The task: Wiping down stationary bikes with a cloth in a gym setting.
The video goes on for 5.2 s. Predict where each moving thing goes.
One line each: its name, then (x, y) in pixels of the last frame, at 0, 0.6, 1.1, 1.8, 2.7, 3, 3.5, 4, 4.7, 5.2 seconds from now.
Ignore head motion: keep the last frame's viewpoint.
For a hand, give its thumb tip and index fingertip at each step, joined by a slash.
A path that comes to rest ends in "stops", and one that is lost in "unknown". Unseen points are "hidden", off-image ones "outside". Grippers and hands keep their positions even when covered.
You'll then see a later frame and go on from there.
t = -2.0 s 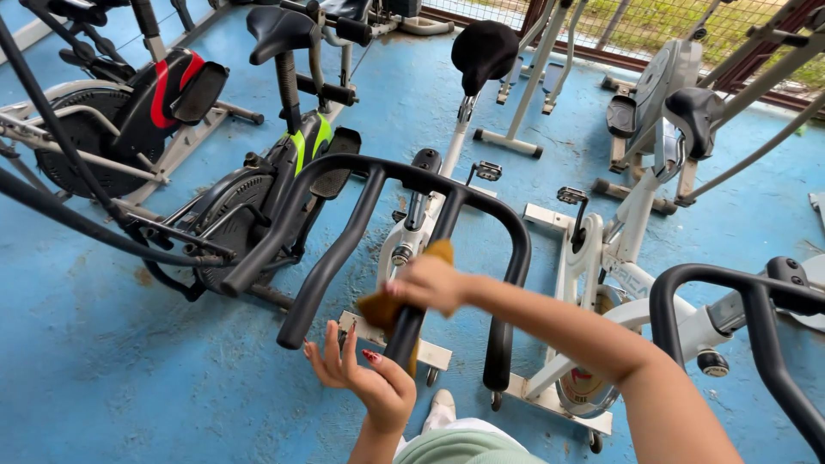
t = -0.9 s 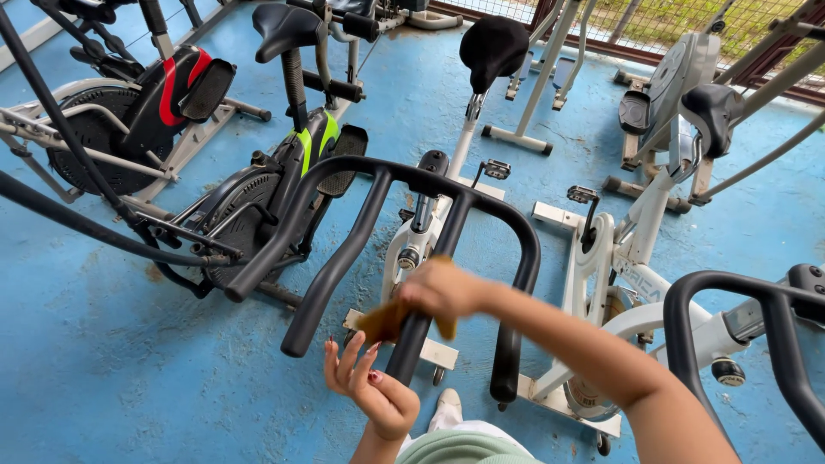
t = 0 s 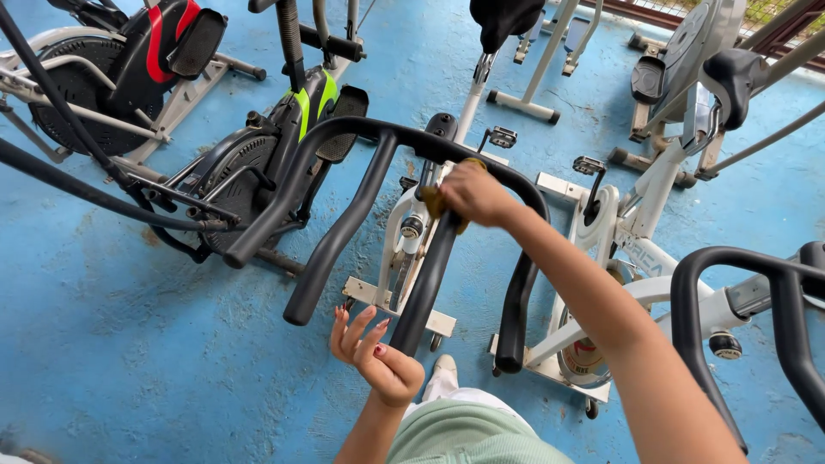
mustard yellow cloth: (445, 196) (405, 291) (435, 195) (356, 258) (387, 201) (378, 200) (377, 189) (311, 276) (316, 272) (336, 265)
left hand: (375, 349)/(385, 329) (378, 342)/(389, 322) (334, 321)/(314, 300) (266, 295)/(235, 278) (267, 313)/(258, 279) (271, 318)/(270, 281) (271, 321)/(273, 288) (262, 323)/(257, 298) (264, 326)/(244, 300) (271, 332)/(258, 303)
right hand: (437, 194)/(444, 211) (412, 316)/(396, 311) (442, 165)/(449, 184) (329, 223)/(343, 234) (364, 194)/(383, 197) (352, 212)/(371, 217) (361, 183)/(383, 203) (322, 306)/(300, 291) (320, 269)/(318, 275) (318, 261)/(338, 269)

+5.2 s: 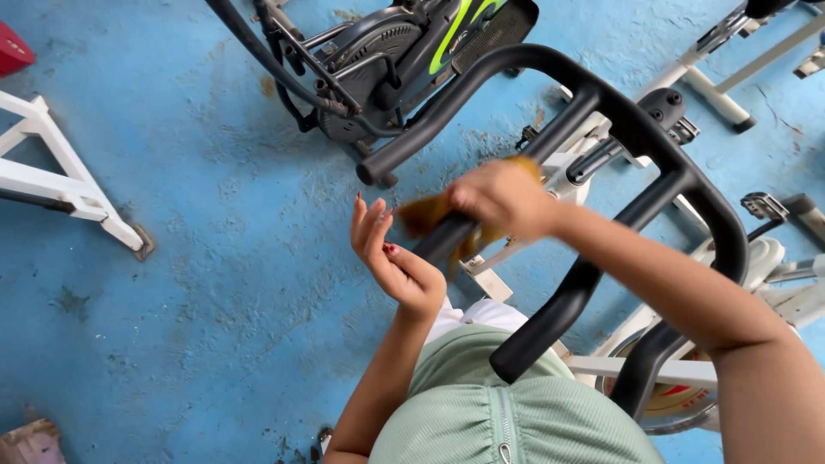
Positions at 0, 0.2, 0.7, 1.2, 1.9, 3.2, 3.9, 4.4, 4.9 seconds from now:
mustard yellow cloth: (464, 209) (458, 209) (521, 96) (390, 165) (388, 177) (450, 109) hidden hidden outside
left hand: (386, 247)/(388, 214) (390, 250)/(395, 219) (388, 251)/(404, 222) (390, 254)/(397, 226) (391, 254)/(413, 229) (388, 249)/(415, 237) (432, 211)/(435, 183) (449, 190)/(455, 178) (431, 181)/(452, 166)
right hand: (452, 198)/(461, 213) (434, 251)/(425, 239) (571, 41)/(553, 81) (377, 156)/(375, 154) (365, 171)/(354, 162) (448, 152)/(430, 102) unknown

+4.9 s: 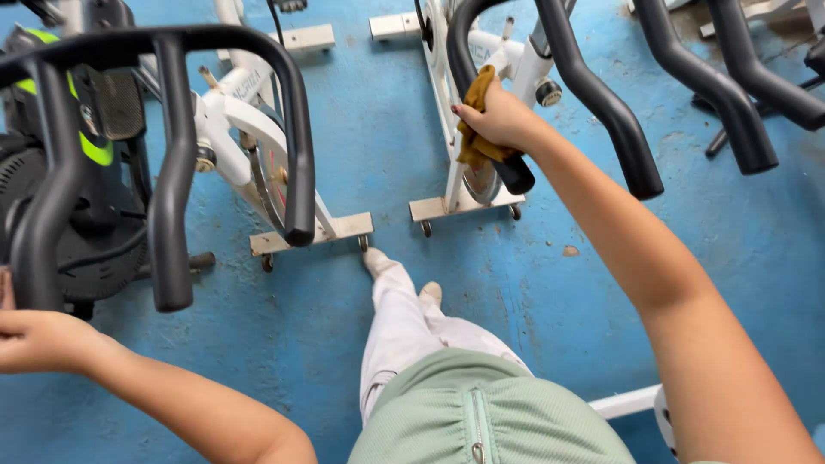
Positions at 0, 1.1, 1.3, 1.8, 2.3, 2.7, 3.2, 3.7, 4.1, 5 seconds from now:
mustard yellow cloth: (477, 122) (448, 109) (478, 192) (451, 59) (451, 157) (474, 208) (478, 230) (760, 281) (576, 165) (577, 163)
left hand: outside/(5, 280) (116, 276)/outside (358, 187)/(304, 142) (497, 200)/(472, 186) (481, 205)/(420, 184) (378, 165)/(349, 148) (414, 145)/(402, 130) (478, 151)/(474, 164) (471, 151)/(473, 171) (473, 156)/(476, 172)
right hand: (454, 105)/(483, 93) (455, 76)/(435, 80) (461, 152)/(457, 159) outside/(474, 47) (430, 129)/(440, 128) (448, 162)/(453, 156) (485, 205)/(474, 189) (764, 341)/(785, 330) (571, 165)/(591, 172) (607, 186)/(580, 174)

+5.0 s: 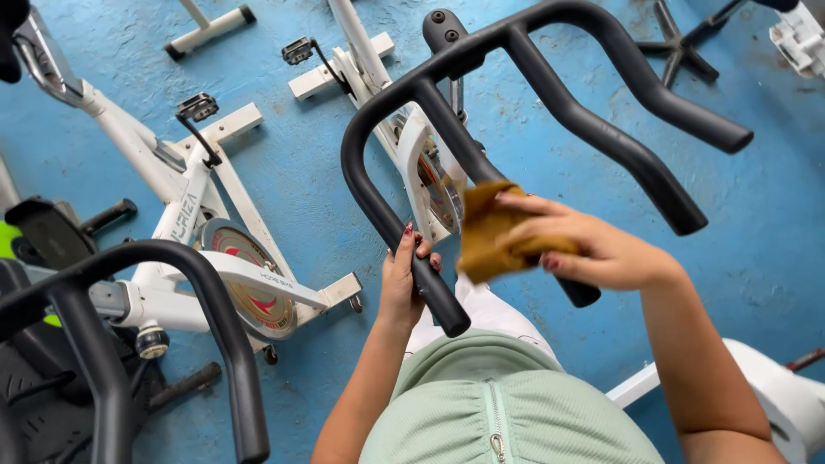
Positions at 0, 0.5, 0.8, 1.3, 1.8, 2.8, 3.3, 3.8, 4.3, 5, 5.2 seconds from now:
mustard yellow cloth: (500, 235) (467, 139) (542, 216) (485, 162) (551, 201) (537, 222) (474, 158) (466, 216) (566, 291) (625, 201) (620, 181)
left hand: (409, 229)/(418, 240) (420, 216)/(429, 223) (420, 220)/(431, 224) (419, 221)/(432, 224) (417, 223)/(429, 224) (405, 228)/(420, 230) (398, 233)/(413, 232) (385, 251)/(398, 249) (394, 256)/(399, 252) (391, 246)/(406, 247) (385, 247)/(404, 245)
right hand: (533, 255)/(507, 241) (448, 152)/(447, 151) (520, 241)/(491, 216) (447, 179)/(428, 158) (533, 212)/(512, 183) (513, 184)/(504, 205) (455, 175)/(449, 137) (490, 228)/(476, 185) (571, 303)/(563, 309) (606, 193)/(627, 171) (603, 150)/(594, 162)

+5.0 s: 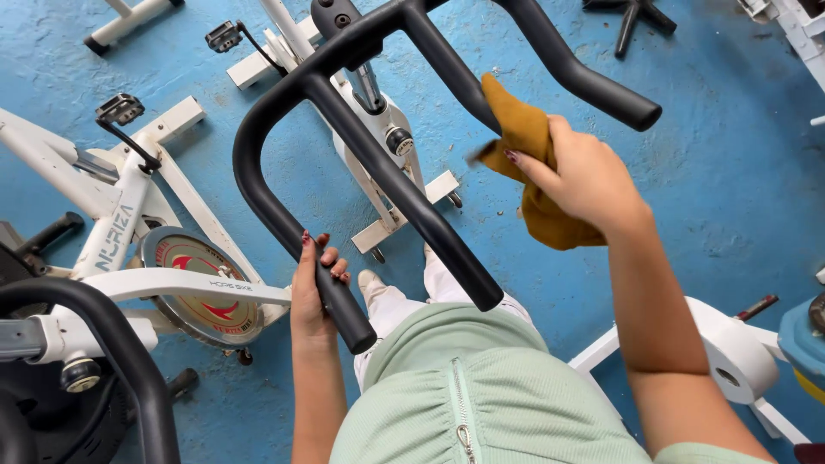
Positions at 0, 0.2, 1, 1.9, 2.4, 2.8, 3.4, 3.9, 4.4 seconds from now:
mustard yellow cloth: (535, 168) (529, 147) (495, 92) (477, 53) (516, 89) (483, 75) (563, 139) (479, 83) (523, 134)
left hand: (305, 239)/(324, 239) (301, 241)/(323, 237) (484, 212)/(463, 175) (483, 188)/(480, 184) (469, 180)/(472, 176) (470, 183)/(472, 178) (471, 188)/(470, 184) (460, 191)/(460, 185) (462, 191)/(465, 184)
right hand: (513, 162)/(538, 134) (506, 115)/(502, 129) (460, 76)/(460, 82) (450, 37)/(441, 44) (499, 60)/(478, 79) (451, 57)/(448, 63) (539, 122)/(523, 113) (479, 99)/(455, 43) (537, 143)/(507, 112)

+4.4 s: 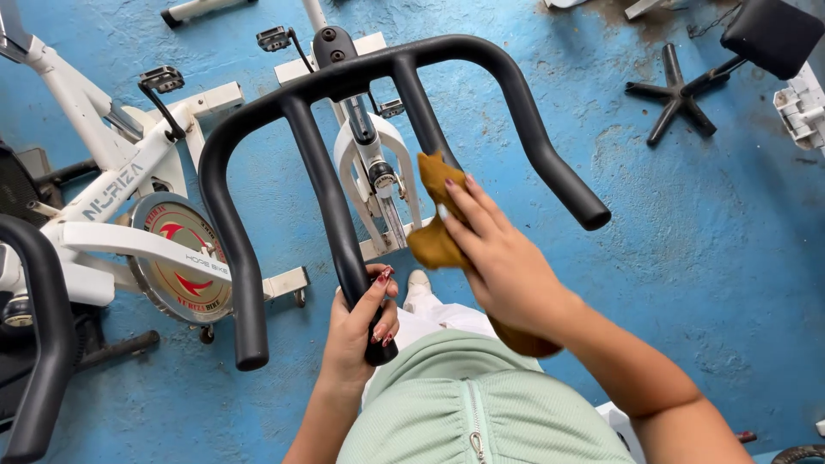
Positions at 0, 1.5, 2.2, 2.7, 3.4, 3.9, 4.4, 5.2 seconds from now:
mustard yellow cloth: (454, 238) (452, 214) (467, 189) (430, 122) (497, 328) (550, 217) (512, 125) (534, 115)
left hand: (382, 276)/(390, 269) (378, 284)/(380, 278) (389, 288)/(393, 281) (394, 289)/(397, 282) (352, 299)/(362, 284) (353, 302)/(362, 285) (363, 297)/(374, 275) (654, 244)/(633, 224)
right hand: (467, 250)/(441, 213) (447, 197)/(443, 148) (444, 163)/(434, 161) (401, 102)/(407, 109) (483, 322)/(483, 311) (541, 189)/(580, 164) (509, 57)/(504, 61) (514, 75)/(525, 36)

